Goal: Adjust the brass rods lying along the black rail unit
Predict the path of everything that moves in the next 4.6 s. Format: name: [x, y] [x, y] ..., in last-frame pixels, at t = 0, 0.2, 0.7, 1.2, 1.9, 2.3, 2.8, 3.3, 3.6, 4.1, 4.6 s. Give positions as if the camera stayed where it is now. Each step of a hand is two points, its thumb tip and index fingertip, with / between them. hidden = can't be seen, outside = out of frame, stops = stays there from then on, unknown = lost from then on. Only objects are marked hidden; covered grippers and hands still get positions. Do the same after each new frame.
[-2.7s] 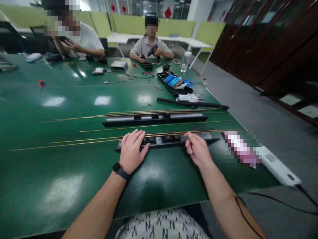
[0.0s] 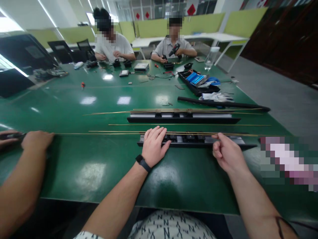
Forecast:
long thin brass rod: [147, 134] [149, 132] [151, 132] [152, 133] [148, 135] [149, 134] [153, 135] [155, 134] [157, 134] [159, 134] [162, 135]
right hand: [218, 132]/[215, 136] [217, 133]/[215, 136] [215, 133]/[214, 136] [224, 131]/[221, 137] [224, 131]/[221, 137] [225, 132]/[222, 137] [226, 131]/[224, 137] [228, 131]/[225, 137] [229, 131]/[226, 138] [230, 131]/[227, 138] [233, 131]/[230, 138]

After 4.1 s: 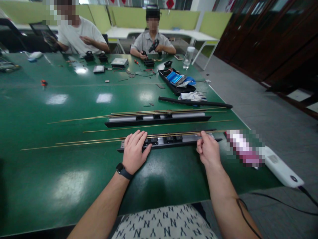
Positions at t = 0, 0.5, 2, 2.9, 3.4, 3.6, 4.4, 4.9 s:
long thin brass rod: [140, 137] [143, 138] [144, 137] [146, 138] [148, 137] [150, 137] stops

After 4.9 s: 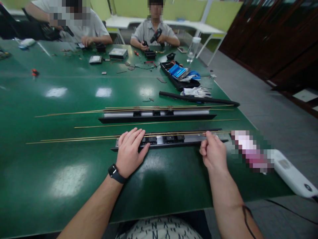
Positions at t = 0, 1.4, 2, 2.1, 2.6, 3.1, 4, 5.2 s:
long thin brass rod: [149, 135] [148, 136] [144, 136] [143, 136] [137, 137] [135, 137] [132, 137] [125, 137]
left hand: [147, 143]/[147, 131] [144, 141]/[144, 132] [135, 138]/[136, 137] [135, 138]/[136, 138] [133, 139]/[133, 138] [132, 139]/[132, 138] [131, 139]/[131, 138] [128, 138]/[127, 138]
right hand: [207, 130]/[206, 136] [188, 137]/[188, 126] stops

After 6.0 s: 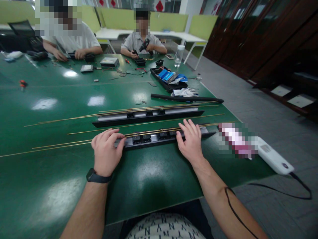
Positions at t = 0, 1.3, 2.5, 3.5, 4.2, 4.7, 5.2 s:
long thin brass rod: [118, 138] [120, 138] [128, 137] [136, 135] stops
left hand: [124, 138]/[123, 138] [125, 138]/[125, 137] [130, 137]/[131, 137] [131, 138]/[132, 137] [131, 138]/[132, 136] [130, 137]/[132, 137] [143, 141]/[142, 131]
right hand: [179, 133]/[178, 124] [182, 134]/[178, 124] [182, 134]/[178, 124] [183, 134]/[179, 124] [183, 134]/[179, 124] [189, 132]/[188, 127] [186, 127]/[182, 132]

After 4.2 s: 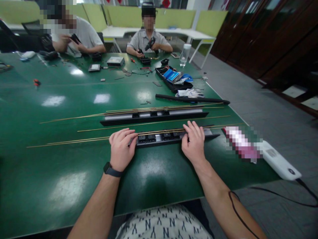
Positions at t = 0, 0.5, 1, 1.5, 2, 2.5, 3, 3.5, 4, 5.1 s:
long thin brass rod: [142, 135] [142, 135] [141, 134] [142, 134] [146, 133] [155, 132] [160, 130] [162, 131] [164, 131] [160, 132]
left hand: [136, 137]/[137, 136] [135, 137]/[137, 136] [148, 140]/[146, 131] [152, 139]/[151, 131] stops
right hand: [187, 135]/[182, 125] [193, 133]/[192, 129] [190, 128]/[185, 133] [191, 127]/[189, 131] [195, 126]/[193, 131] [194, 126]/[193, 131] [193, 126]/[193, 131] [194, 126]/[193, 131] [194, 126]/[193, 131] [192, 127]/[191, 131]

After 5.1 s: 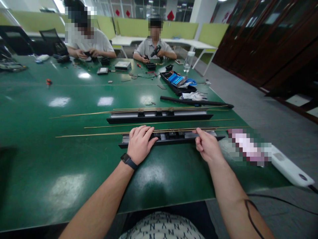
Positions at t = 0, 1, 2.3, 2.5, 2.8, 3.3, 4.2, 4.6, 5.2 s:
long thin brass rod: [164, 131] [160, 132] [148, 133] [145, 133] [144, 133] [141, 133] [135, 134] [132, 134] [128, 135]

